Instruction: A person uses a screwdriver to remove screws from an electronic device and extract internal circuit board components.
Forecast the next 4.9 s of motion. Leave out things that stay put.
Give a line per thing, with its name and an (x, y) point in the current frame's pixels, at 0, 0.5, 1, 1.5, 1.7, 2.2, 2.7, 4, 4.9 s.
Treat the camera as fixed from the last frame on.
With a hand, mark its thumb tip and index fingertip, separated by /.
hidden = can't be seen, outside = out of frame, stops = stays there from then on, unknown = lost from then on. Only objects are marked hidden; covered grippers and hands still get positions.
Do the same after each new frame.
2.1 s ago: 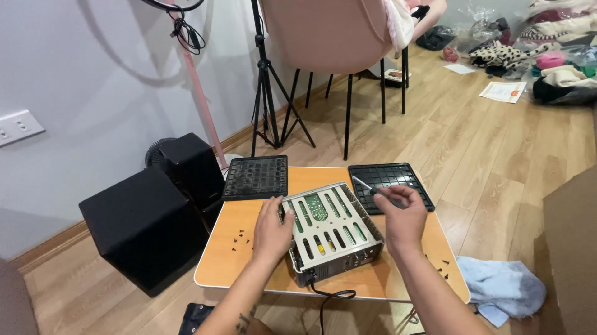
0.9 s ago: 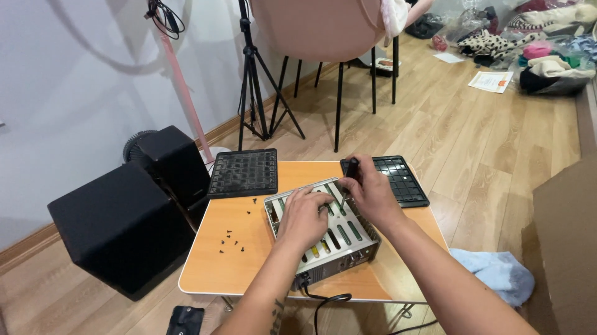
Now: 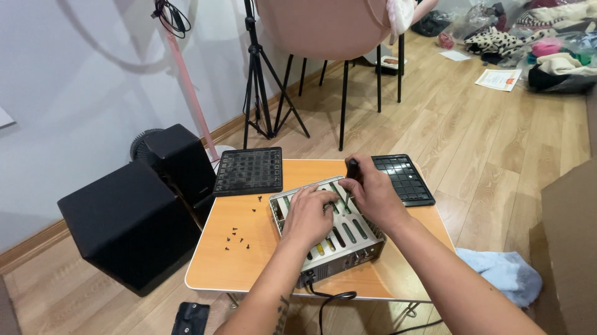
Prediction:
left hand: (329, 209)/(338, 201) (330, 209)/(338, 202) (352, 193)/(347, 185) (348, 186)/(352, 184) (350, 187)/(352, 185) (355, 189)/(353, 188) (350, 184)/(354, 186) (357, 190)/(355, 190) (353, 188)/(353, 190)
right hand: (340, 179)/(349, 161) (336, 185)/(343, 161) (338, 166)/(331, 155) (339, 167)/(336, 159) (340, 168)/(335, 163) (336, 171)/(335, 165) (343, 170)/(340, 162) (338, 172)/(336, 167) (339, 168)/(335, 162)

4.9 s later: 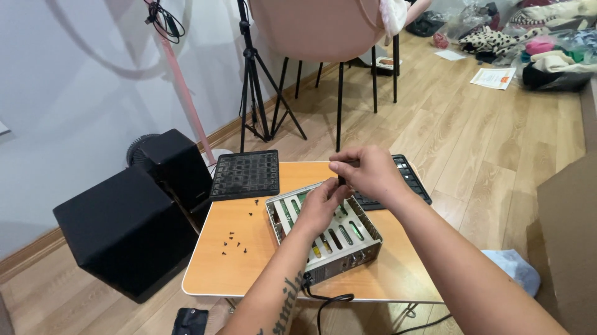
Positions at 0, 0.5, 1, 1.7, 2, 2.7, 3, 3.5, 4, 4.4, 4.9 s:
black-handled screwdriver: (341, 181) (345, 180) (342, 180) (341, 181) (341, 181) (344, 182) (345, 181) (346, 180) (346, 183) (351, 168) (345, 192)
left hand: (350, 188)/(351, 190) (350, 189)/(351, 188) (352, 188)/(350, 191) (352, 188)/(350, 194) (352, 189)/(350, 191) (351, 188)/(350, 191) (350, 189)/(350, 191) (352, 190)/(351, 188) (351, 192)/(351, 192) (334, 179)/(347, 187) (322, 181)/(330, 185)
right hand: (336, 169)/(332, 162) (341, 167)/(339, 162) (340, 169)/(336, 163) (338, 169)/(334, 163) (339, 171)/(333, 164) (340, 170)/(334, 163) (342, 169)/(337, 163) (344, 168)/(338, 160) (336, 171)/(335, 162) (350, 152)/(344, 141) (351, 197)/(346, 197)

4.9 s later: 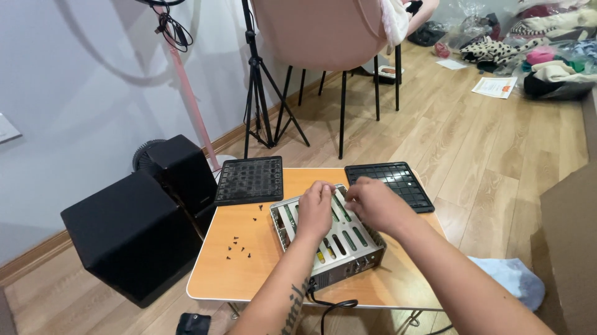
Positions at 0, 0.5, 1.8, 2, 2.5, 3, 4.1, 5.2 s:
left hand: (326, 187)/(334, 192) (332, 201)/(340, 197) (343, 215)/(342, 215) (345, 215)/(344, 216) (345, 217)/(343, 218) (345, 217)/(342, 217) (345, 217)/(342, 217) (346, 209)/(339, 209)

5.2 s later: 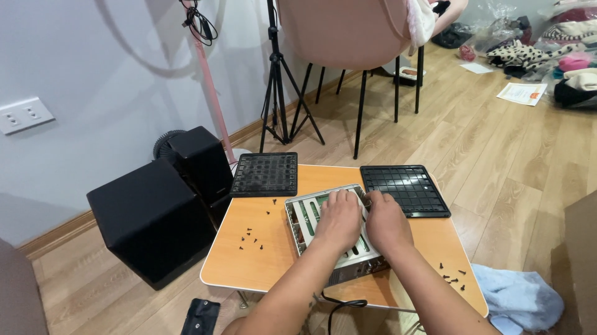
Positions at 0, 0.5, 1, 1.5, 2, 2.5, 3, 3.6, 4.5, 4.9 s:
black-handled screwdriver: (367, 201) (368, 200) (367, 197) (374, 198) (381, 182) (360, 181) (353, 185) (349, 186) (356, 186) (354, 187)
left hand: (359, 208)/(352, 207) (304, 179)/(300, 175) (268, 214)/(269, 207) (274, 204)/(271, 200) (314, 215)/(316, 203) (318, 209)/(325, 193) stops
right hand: (375, 210)/(368, 201) (378, 209)/(369, 199) (378, 205)/(369, 196) (377, 208)/(375, 197) (367, 186)/(376, 175) (353, 172)/(364, 162) (344, 181)/(356, 167) (337, 190)/(349, 171) (349, 189)/(349, 194) (346, 192)/(347, 196)

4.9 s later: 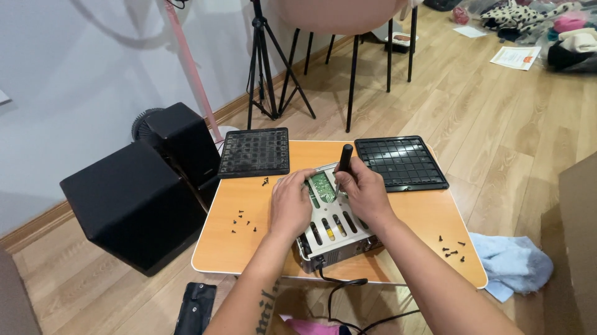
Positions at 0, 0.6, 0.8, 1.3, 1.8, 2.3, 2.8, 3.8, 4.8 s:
black-handled screwdriver: (343, 165) (339, 167) (341, 167) (341, 168) (342, 167) (340, 167) (340, 164) (331, 169) (327, 171)
left hand: (303, 191)/(314, 173) (304, 191)/(315, 173) (305, 191)/(315, 174) (305, 191)/(315, 174) (305, 192)/(315, 174) (305, 192)/(315, 174) (308, 191)/(317, 173) (341, 178)/(342, 176) (339, 181)/(335, 189)
right hand: (334, 170)/(336, 175) (330, 175)/(334, 177) (332, 174)/(335, 175) (331, 175)/(334, 176) (332, 175)/(336, 175) (330, 175)/(335, 176) (334, 180)/(334, 147) (328, 160)/(317, 146) (319, 162)/(319, 156)

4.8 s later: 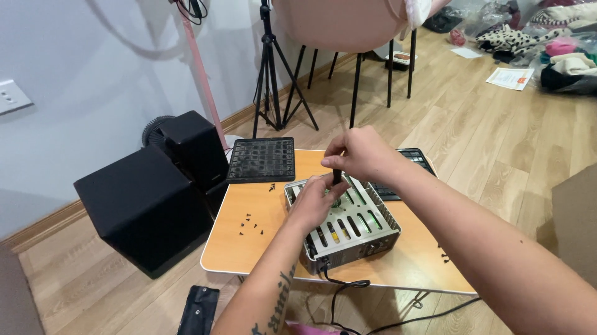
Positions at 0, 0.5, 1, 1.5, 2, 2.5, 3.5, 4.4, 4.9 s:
right hand: (330, 165)/(329, 160) (333, 159)/(332, 157) (335, 163)/(331, 158) (330, 163)/(327, 159) (334, 163)/(333, 159) (336, 165)/(334, 161) (332, 158)/(343, 161) (337, 164)/(340, 163) (337, 171)/(330, 165)

